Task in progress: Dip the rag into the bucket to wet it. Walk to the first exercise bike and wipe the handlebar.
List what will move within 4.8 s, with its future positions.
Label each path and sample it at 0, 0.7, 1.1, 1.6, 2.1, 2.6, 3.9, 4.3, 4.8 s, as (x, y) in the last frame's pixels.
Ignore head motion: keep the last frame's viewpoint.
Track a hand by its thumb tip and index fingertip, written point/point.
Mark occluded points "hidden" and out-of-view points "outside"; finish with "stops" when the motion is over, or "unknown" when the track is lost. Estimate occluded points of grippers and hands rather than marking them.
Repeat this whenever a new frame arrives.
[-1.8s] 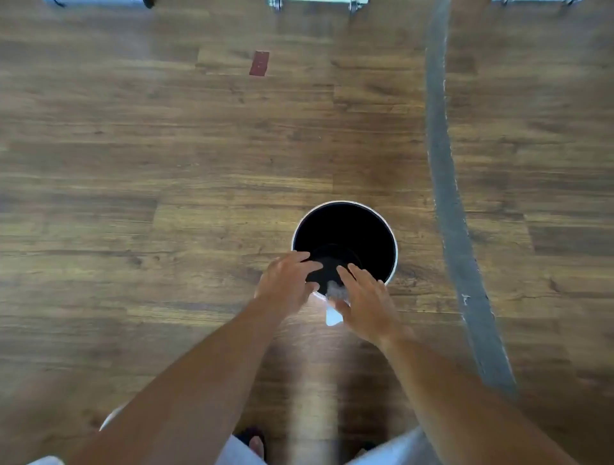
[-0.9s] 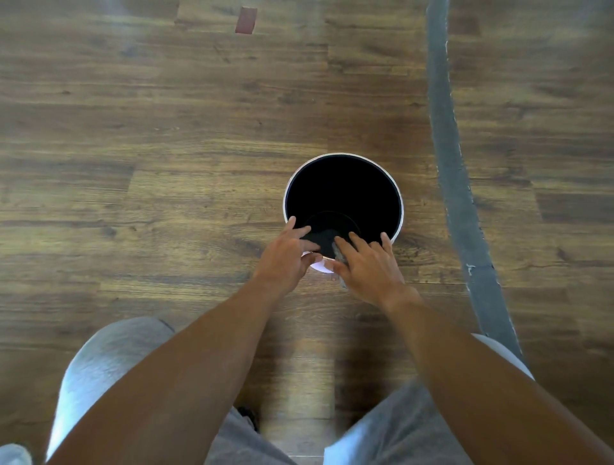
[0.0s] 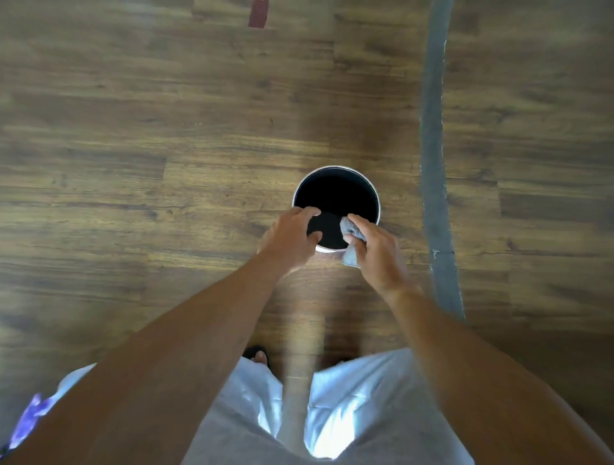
small gray rag: (350, 238) outside hidden outside outside outside outside outside outside
left hand: (319, 232)/(317, 209) (446, 443)/(509, 251) outside outside outside outside outside outside outside

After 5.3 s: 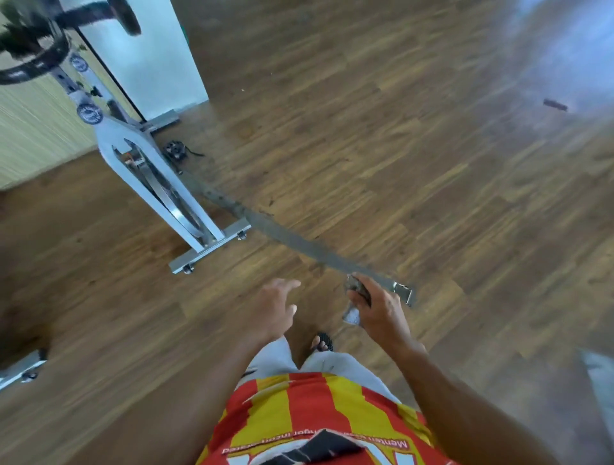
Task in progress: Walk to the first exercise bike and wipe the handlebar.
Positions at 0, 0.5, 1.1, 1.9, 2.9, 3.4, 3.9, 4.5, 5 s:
small gray rag: (355, 295) (344, 157) (306, 61) outside (134, 6) (116, 15) hidden hidden hidden
left hand: (296, 299)/(300, 274) (297, 163)/(299, 148) (272, 87)/(268, 76) (177, 39)/(157, 34) (141, 8)/(120, 9) (126, 11)/(115, 24) (132, 16)/(117, 21) (124, 3)/(112, 12) outside/(111, 9)
right hand: (351, 292)/(351, 275) (342, 153)/(343, 145) (303, 57)/(299, 52) outside (123, 7)/(104, 17) (127, 10)/(116, 23) (129, 17)/(116, 25) (131, 19)/(114, 21) (131, 22)/(115, 24)

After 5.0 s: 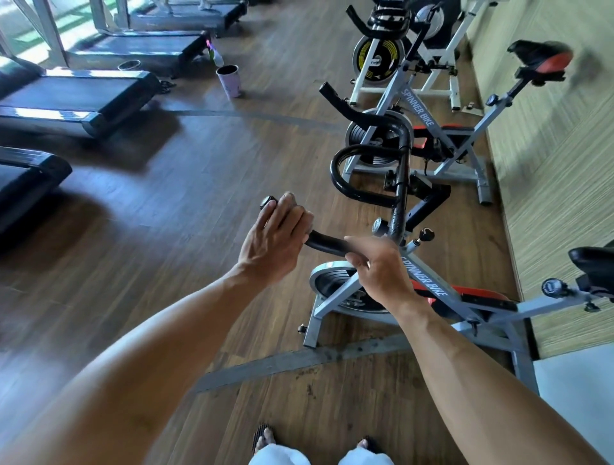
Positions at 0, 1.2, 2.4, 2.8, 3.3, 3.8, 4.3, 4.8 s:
small gray rag: hidden (316, 224) (286, 217) (293, 217) (301, 228) (314, 231) (292, 209) (317, 233)
left hand: (301, 222)/(304, 213) (318, 242)/(321, 221) (295, 234)/(295, 211) (293, 232)/(299, 207) (304, 245)/(311, 218) (319, 248)/(324, 226) (290, 221)/(290, 198) (313, 236)/(312, 218)
right hand: (350, 255)/(349, 237) (338, 254)/(343, 234) (340, 254)/(337, 237) (339, 254)/(338, 236) (340, 253)/(340, 236) (338, 255)/(340, 235) (341, 252)/(346, 233) (336, 252)/(346, 240)

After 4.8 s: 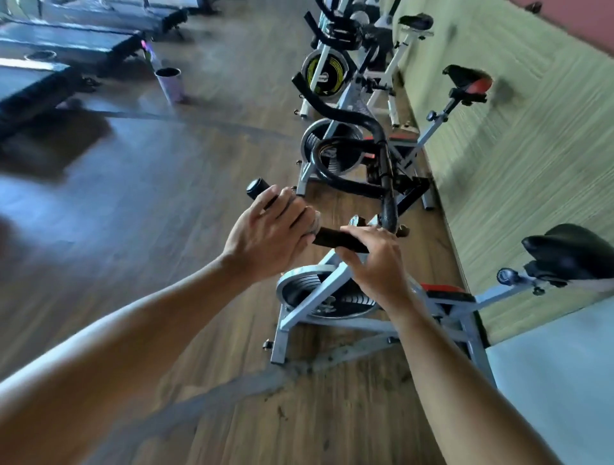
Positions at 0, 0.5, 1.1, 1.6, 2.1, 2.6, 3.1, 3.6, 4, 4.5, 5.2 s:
small gray rag: (313, 222) hidden hidden hidden hidden (365, 233) (358, 224) (354, 233) (368, 235) (355, 234) (339, 230)
left hand: (310, 225)/(305, 206) (336, 228)/(328, 223) (376, 233)/(360, 231) (388, 230)/(367, 235) (379, 234)/(358, 235) (364, 236)/(347, 227) (385, 241)/(373, 225) (362, 249)/(347, 218) (376, 245)/(376, 228) (361, 246)/(358, 227) (342, 243)/(335, 217)
right hand: (338, 242)/(341, 232) (387, 245)/(380, 221) (392, 242)/(379, 219) (392, 239)/(378, 215) (392, 239)/(379, 216) (393, 238)/(379, 215) (390, 239)/(378, 221) (389, 239)/(381, 224) (386, 237)/(377, 229) stops

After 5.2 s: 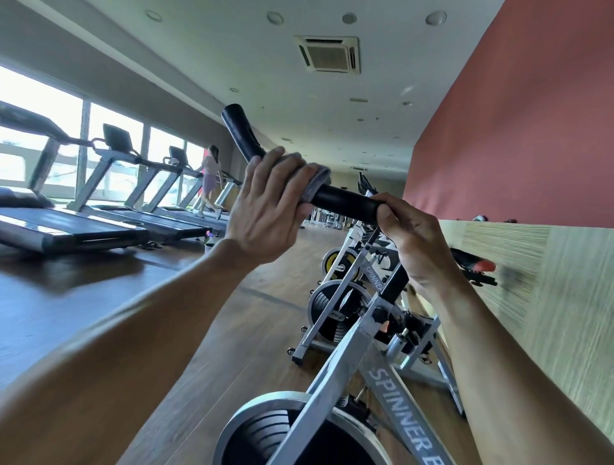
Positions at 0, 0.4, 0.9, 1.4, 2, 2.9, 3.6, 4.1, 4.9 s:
small gray rag: (313, 178) (330, 186) (351, 196) (321, 187) (374, 198) (367, 185) (367, 196) (367, 191) (378, 205)
left hand: (314, 196)/(310, 162) (314, 195)/(311, 169) (338, 200)/(335, 187) (318, 183)/(310, 184) (353, 167)/(343, 174) (320, 191)/(314, 188) (332, 194)/(321, 189) (333, 192)/(319, 189) (326, 194)/(320, 184)
right hand: (375, 209)/(361, 200) (374, 208)/(363, 199) (377, 211)/(362, 212) (384, 207)/(371, 207) (388, 194)/(374, 191) (358, 171)/(340, 205) (367, 196)/(353, 225) (377, 194)/(358, 207) (389, 213)/(389, 192)

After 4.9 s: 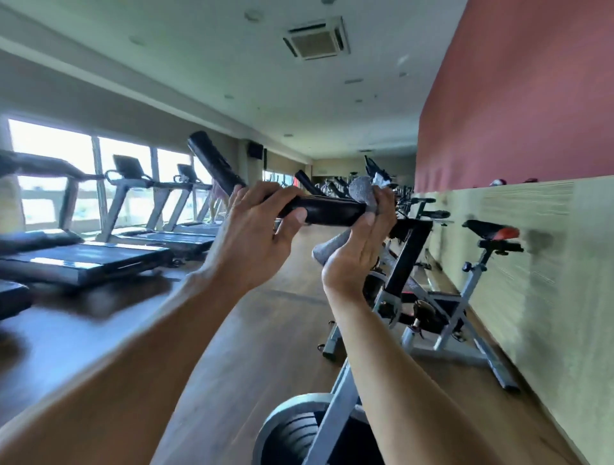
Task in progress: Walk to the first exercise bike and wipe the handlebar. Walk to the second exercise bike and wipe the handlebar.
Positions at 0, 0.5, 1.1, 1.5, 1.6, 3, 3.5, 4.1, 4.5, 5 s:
small gray rag: (358, 205) (351, 202) (332, 201) (326, 184) (320, 191) (360, 199) outside outside outside (65, 289)
left hand: (299, 206)/(296, 194) (283, 209)/(292, 185) (284, 208)/(291, 187) (289, 212)/(293, 195) (291, 210)/(291, 193) (315, 218)/(295, 197) unknown
right hand: (369, 212)/(369, 189) (334, 217)/(351, 186) (333, 211)/(341, 184) (306, 207)/(314, 184) (318, 209)/(323, 186) (367, 205)/(357, 199) outside outside outside (59, 290)/(67, 289)

